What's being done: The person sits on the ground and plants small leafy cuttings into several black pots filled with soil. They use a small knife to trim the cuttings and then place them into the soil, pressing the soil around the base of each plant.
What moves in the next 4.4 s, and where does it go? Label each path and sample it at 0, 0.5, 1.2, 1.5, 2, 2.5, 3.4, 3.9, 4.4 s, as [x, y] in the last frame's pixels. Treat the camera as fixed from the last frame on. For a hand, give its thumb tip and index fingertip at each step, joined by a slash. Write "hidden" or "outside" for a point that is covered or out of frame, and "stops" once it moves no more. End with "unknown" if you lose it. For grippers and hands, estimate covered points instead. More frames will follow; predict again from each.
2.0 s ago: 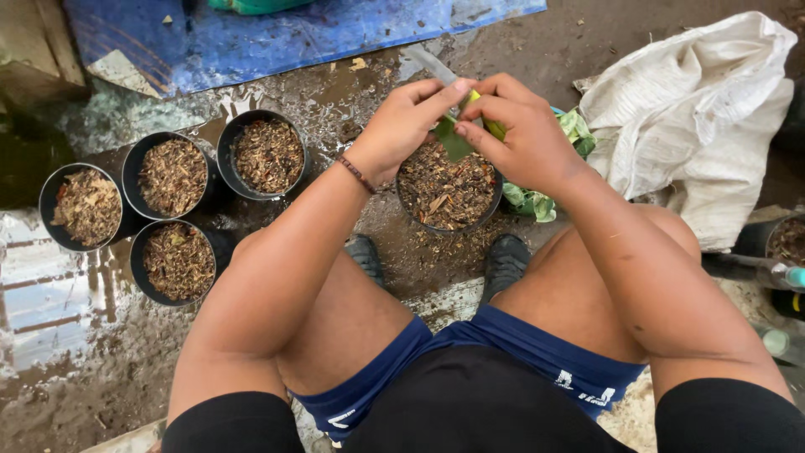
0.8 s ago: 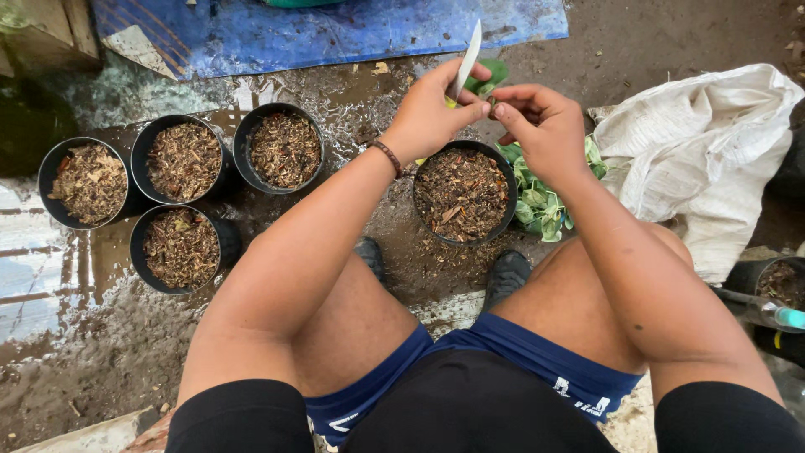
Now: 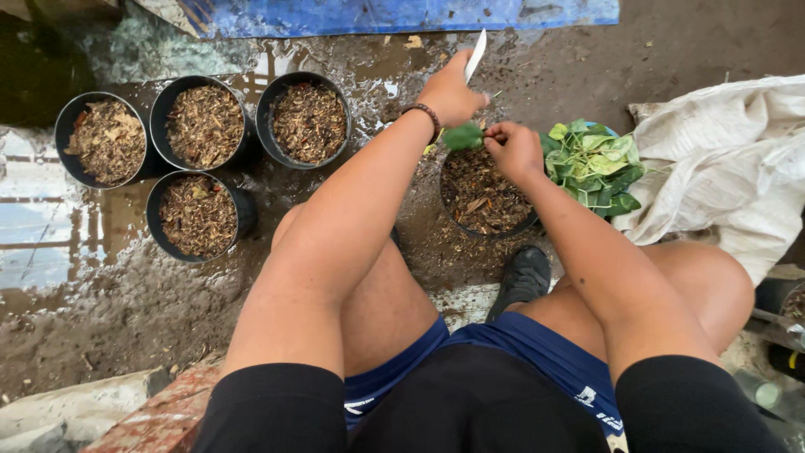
small knife with yellow-green handle: [470, 68] [471, 58] [472, 54] [472, 55] [473, 55] [470, 72] [455, 97] [441, 93] [438, 82]
dark green single-leaf cutting: [463, 136] [464, 134] [465, 140] [470, 140] [472, 146] [470, 153] [454, 161] [441, 163] [441, 163]
left hand: [486, 102]/[474, 55] [485, 94]/[474, 52] [490, 85]/[478, 40] [490, 85]/[479, 43] [489, 88]/[477, 43] [481, 105]/[471, 71] [464, 127]/[460, 100] [453, 123]/[448, 92] [455, 110]/[450, 81]
right hand: [488, 140]/[490, 134] [484, 144]/[487, 140] [485, 145]/[488, 140] [489, 144]/[493, 140] [488, 147]/[491, 141] [484, 155]/[487, 153] [468, 165]/[467, 159] [472, 155]/[479, 154] unknown

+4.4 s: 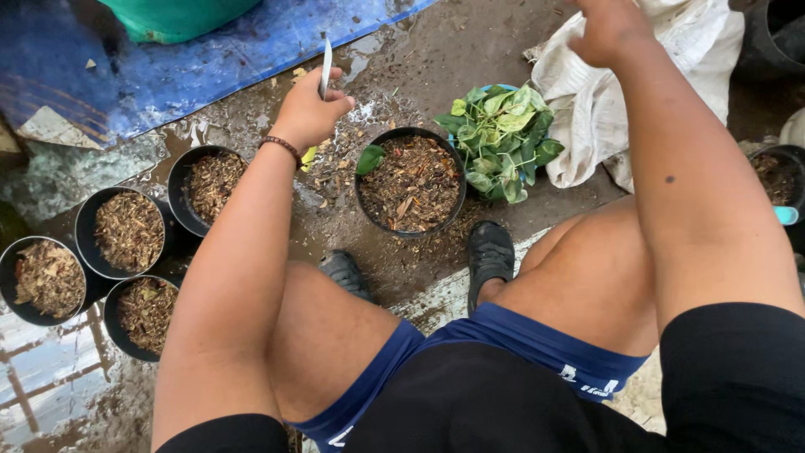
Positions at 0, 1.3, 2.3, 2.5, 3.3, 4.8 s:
small knife with yellow-green handle: [324, 81] [332, 81] [383, 106] [405, 115] [418, 135] [412, 177]
long-stemmed leafy vine cutting: hidden hidden [544, 80] [549, 79] [470, 112] [376, 119]
left hand: [352, 104]/[340, 76] [359, 101]/[348, 79] [410, 129]/[401, 105] [434, 135]/[429, 114] [458, 137]/[460, 121] [423, 128]/[435, 104]

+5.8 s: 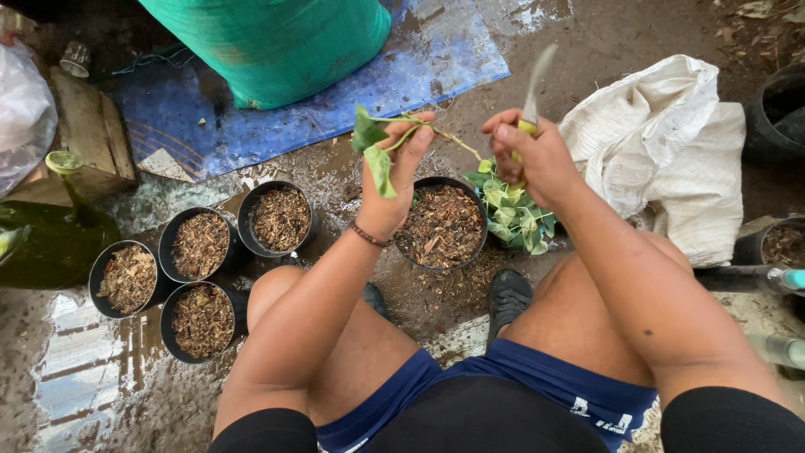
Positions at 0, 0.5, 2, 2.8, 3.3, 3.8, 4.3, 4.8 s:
small knife with yellow-green handle: [528, 116] [568, 116] [465, 150] [474, 149] [475, 128] [535, 131] hidden hidden
long-stemmed leafy vine cutting: [387, 142] [456, 164] [455, 177] [472, 171] [476, 156] [459, 162] [439, 176] [442, 177]
left hand: [425, 135]/[430, 123] [415, 125]/[428, 105] [451, 149]/[459, 149] [468, 149]/[467, 143] [474, 136]/[469, 127] [450, 124]/[457, 119] [429, 135]/[436, 131] [424, 137]/[429, 133]
right hand: [493, 140]/[486, 136] [515, 131]/[517, 128] [477, 164]/[474, 141] [480, 163]/[479, 142] [481, 141]/[478, 129] [518, 90]/[518, 82] [656, 140]/[663, 118] [642, 190]/[639, 165]

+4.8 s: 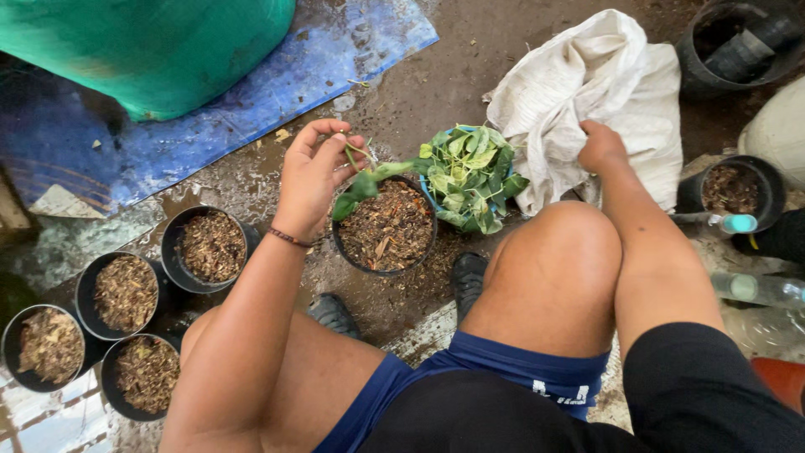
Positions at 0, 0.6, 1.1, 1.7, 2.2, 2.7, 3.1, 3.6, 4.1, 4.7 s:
long-stemmed leafy vine cutting: [370, 176] [387, 163] [398, 161] hidden hidden hidden hidden hidden hidden hidden
left hand: [340, 135]/[344, 129] [358, 144]/[364, 134] [357, 152]/[359, 141] [312, 158]/[294, 129] [286, 148]/[258, 120] [267, 152]/[239, 124] [265, 153]/[239, 127] [257, 154]/[232, 127] [256, 153]/[232, 128] [252, 157]/[232, 135]
right hand: [585, 145]/[579, 118] [380, 149]/[379, 140] [391, 139]/[387, 142] [392, 185]/[392, 179] [374, 180]/[360, 175] [353, 186]/[353, 175] [355, 185]/[348, 168] [352, 183]/[343, 172] [365, 189]/[365, 184] [366, 189]/[370, 190]

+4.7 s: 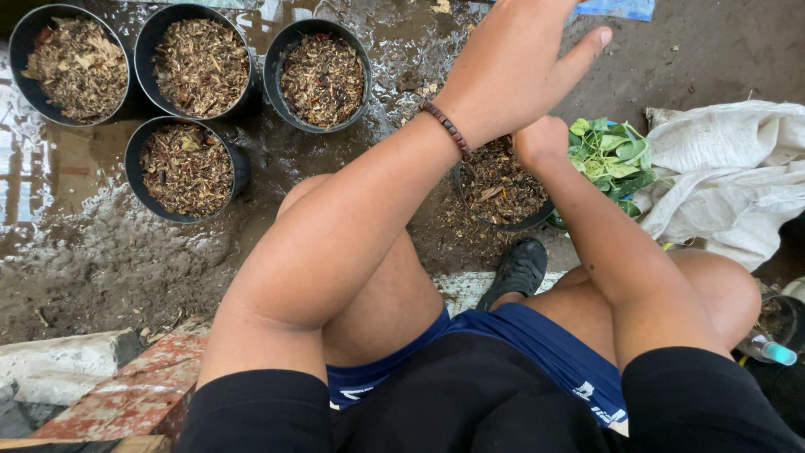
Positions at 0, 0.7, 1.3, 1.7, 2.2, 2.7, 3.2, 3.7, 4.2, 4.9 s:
left hand: [601, 41]/outside [588, 36]/outside [574, 34]/[552, 1] [578, 41]/[556, 9] [549, 63]/[526, 59] [563, 82]/[544, 85] [605, 147]/[611, 122] [573, 120]/[574, 95] [597, 155]/[596, 140] [592, 146]/[583, 151]
right hand: [518, 127]/[519, 130] [519, 134]/[517, 134] [521, 151]/[509, 122] [574, 137]/[582, 132] [722, 145]/[725, 139] [710, 162]/[707, 157] [596, 170]/[593, 161] [559, 164]/[561, 161] [617, 160]/[613, 147] [624, 149]/[629, 143]

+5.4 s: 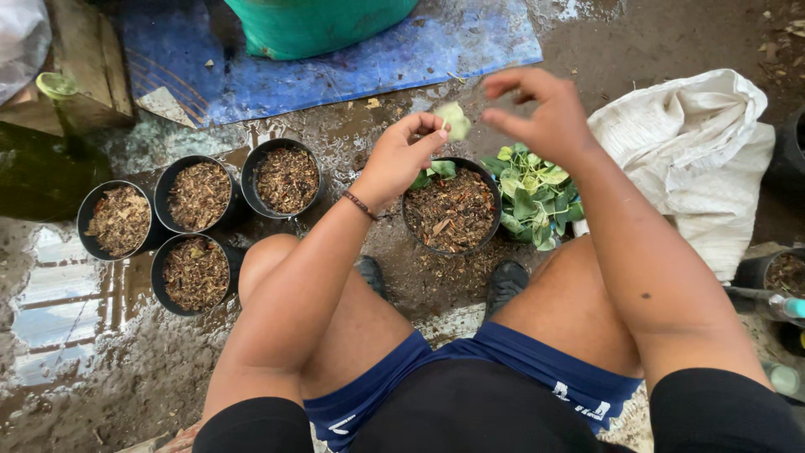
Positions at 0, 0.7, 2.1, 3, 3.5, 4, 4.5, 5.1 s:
pale green leaf cutting: [453, 122] [477, 158] hidden hidden hidden hidden hidden hidden
left hand: [445, 134]/[447, 133] [441, 120]/[444, 120] [424, 107]/[423, 106] [422, 102]/[420, 100] [425, 99]/[423, 96] stops
right hand: [489, 109]/[490, 84] [462, 133]/[460, 123] [473, 174]/[472, 172] [467, 171]/[474, 172] [475, 175]/[482, 177] [476, 177]/[475, 176] stops

